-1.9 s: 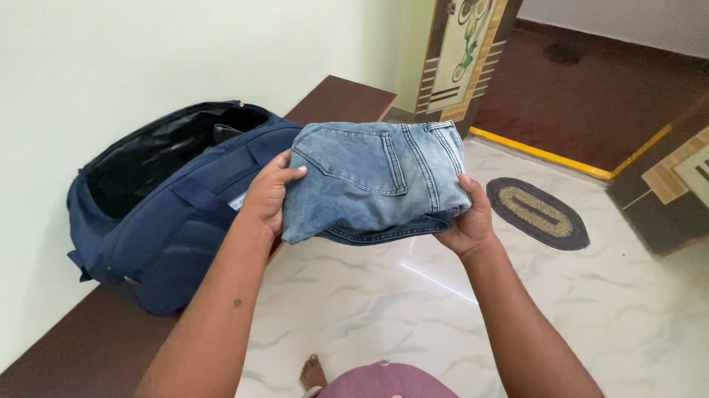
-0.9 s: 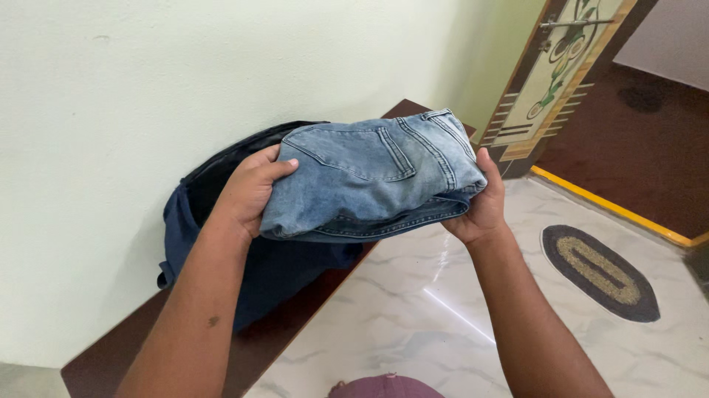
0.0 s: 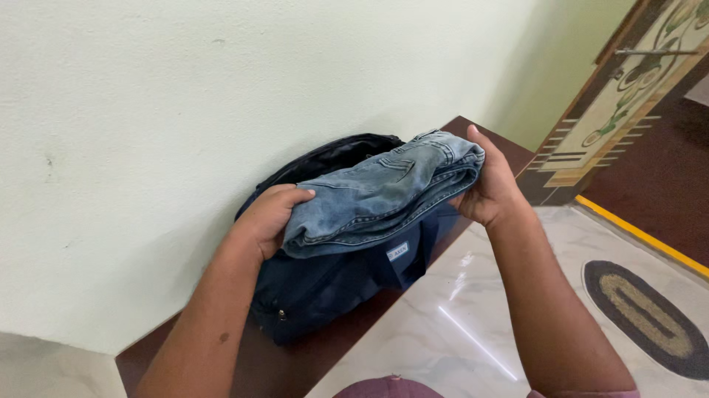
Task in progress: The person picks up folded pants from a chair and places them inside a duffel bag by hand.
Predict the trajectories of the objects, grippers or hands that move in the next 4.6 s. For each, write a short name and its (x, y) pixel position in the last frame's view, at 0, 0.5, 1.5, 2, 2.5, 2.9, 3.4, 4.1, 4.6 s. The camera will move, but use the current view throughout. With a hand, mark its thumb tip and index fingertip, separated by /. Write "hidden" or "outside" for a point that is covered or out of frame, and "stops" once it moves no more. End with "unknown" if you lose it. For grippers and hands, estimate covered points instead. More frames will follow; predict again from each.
folded faded light blue jeans: (382, 197) (346, 189) (331, 204) (334, 210) (327, 222) (325, 223) (323, 225) (320, 228) (318, 234)
left hand: (311, 191)/(315, 201) (283, 192)/(298, 201) (290, 215)/(274, 193) (297, 244)/(284, 219) (290, 254)/(281, 255) (284, 259)/(275, 258) (273, 238)/(267, 234) (295, 275)/(290, 246) (300, 275)/(290, 245)
right hand: (472, 126)/(435, 143) (403, 115)/(392, 128) (365, 179)/(358, 182) (378, 206)/(364, 199) (361, 203)/(365, 205) (363, 208)/(364, 204) (357, 218)/(367, 203) (371, 222)/(330, 198) (365, 226)/(331, 206)

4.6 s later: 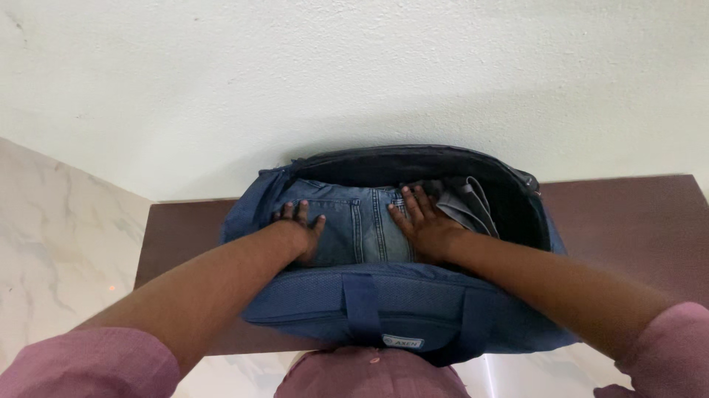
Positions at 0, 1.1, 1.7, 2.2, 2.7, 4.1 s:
folded faded light blue jeans: (357, 227) (356, 219) (366, 224) (376, 226) (356, 247) (356, 247)
left hand: (307, 258)/(325, 214) (319, 251)/(325, 216) (355, 244)/(339, 218) (373, 231)/(370, 180) (382, 241)/(389, 176) (488, 353)/(535, 270)
right hand: (411, 258)/(392, 206) (395, 257)/(386, 220) (404, 222)/(424, 199) (441, 225)/(459, 209) (443, 245)/(475, 224) (501, 363)/(579, 348)

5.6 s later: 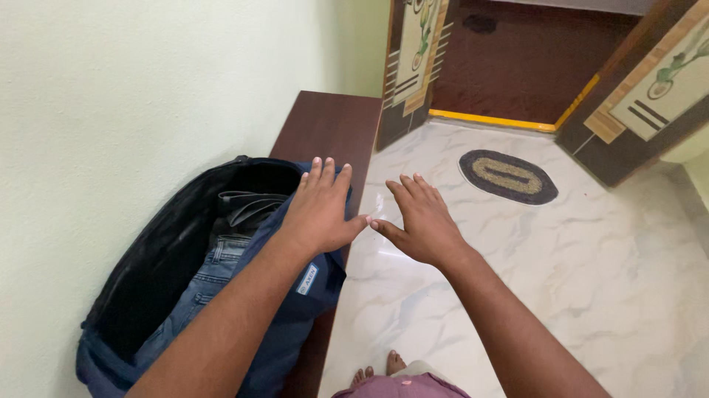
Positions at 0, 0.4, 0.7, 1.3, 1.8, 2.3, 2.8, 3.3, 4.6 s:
left hand: (366, 220)/(343, 165) (390, 225)/(365, 167) (413, 223)/(391, 164) (462, 225)/(444, 164) (491, 233)/(480, 173) (499, 237)/(494, 176) (494, 236)/(496, 177) (499, 246)/(506, 187) (613, 334)/(630, 267)
right hand: (373, 225)/(392, 181) (391, 229)/(414, 184) (412, 229)/(433, 184) (473, 239)/(499, 190) (505, 247)/(534, 200) (506, 251)/(537, 206) (504, 253)/(537, 211) (512, 261)/(549, 222) (624, 346)/(679, 311)

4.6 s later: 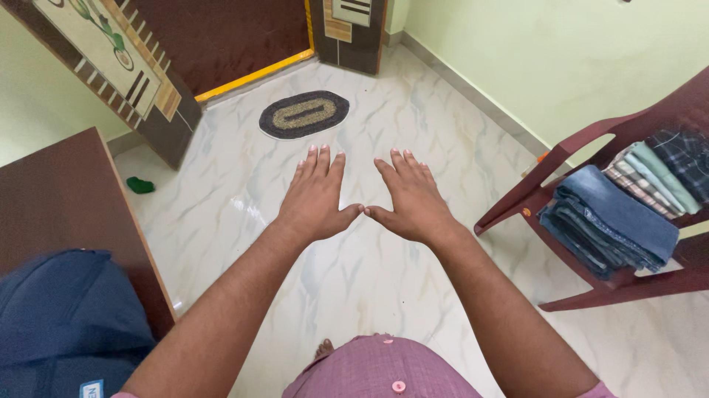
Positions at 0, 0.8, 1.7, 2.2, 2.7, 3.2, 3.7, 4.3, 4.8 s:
left hand: (359, 208)/(337, 152) (423, 201)/(407, 142) (419, 179)/(412, 122) (437, 177)/(433, 122) (463, 184)/(465, 128) (503, 195)/(505, 137) (546, 208)/(549, 150) (603, 216)/(607, 159) (622, 214)/(632, 158)
right hand: (369, 211)/(379, 160) (431, 207)/(445, 158) (446, 194)/(455, 147) (464, 193)/(473, 146) (482, 201)/(499, 157) (514, 211)/(537, 168) (552, 225)/(576, 184) (601, 238)/(626, 199) (619, 239)/(640, 202)

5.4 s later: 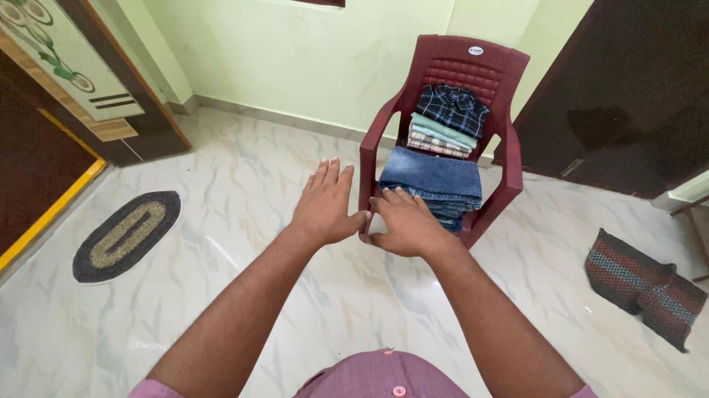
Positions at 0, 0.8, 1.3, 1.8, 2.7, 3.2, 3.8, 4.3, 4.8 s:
left hand: (364, 216)/(346, 165) (370, 185)/(355, 135) (400, 165)/(387, 114) (433, 164)/(415, 102) (431, 150)/(416, 94) (420, 134)/(411, 82) (412, 132)/(407, 87) (432, 132)/(422, 92) (444, 133)/(432, 98)
right hand: (368, 241)/(370, 203) (380, 195)/(397, 149) (424, 173)/(438, 124) (449, 167)/(466, 118) (448, 154)/(464, 111) (443, 140)/(462, 102) (436, 141)/(457, 108) (447, 135)/(461, 104) (464, 134)/(471, 105)

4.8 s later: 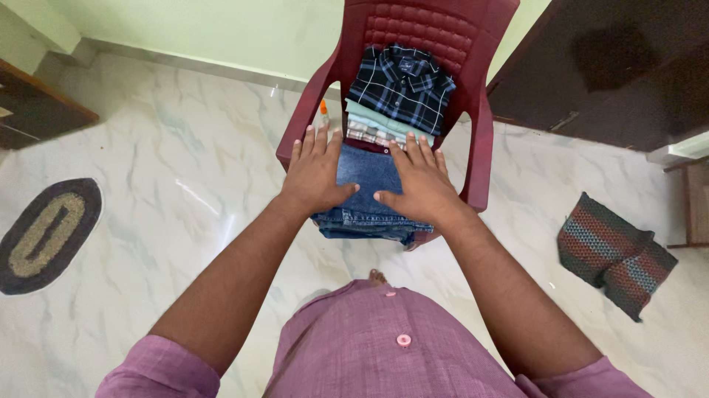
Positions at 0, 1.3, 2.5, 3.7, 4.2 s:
left hand: (353, 189)/(334, 129) (329, 187)/(315, 146) (347, 183)/(332, 160) (336, 179)/(318, 167) (339, 166)/(328, 165)
right hand: (378, 199)/(394, 142) (369, 202)/(388, 178) (412, 198)/(425, 186) (421, 191)/(429, 193) (423, 186)/(426, 192)

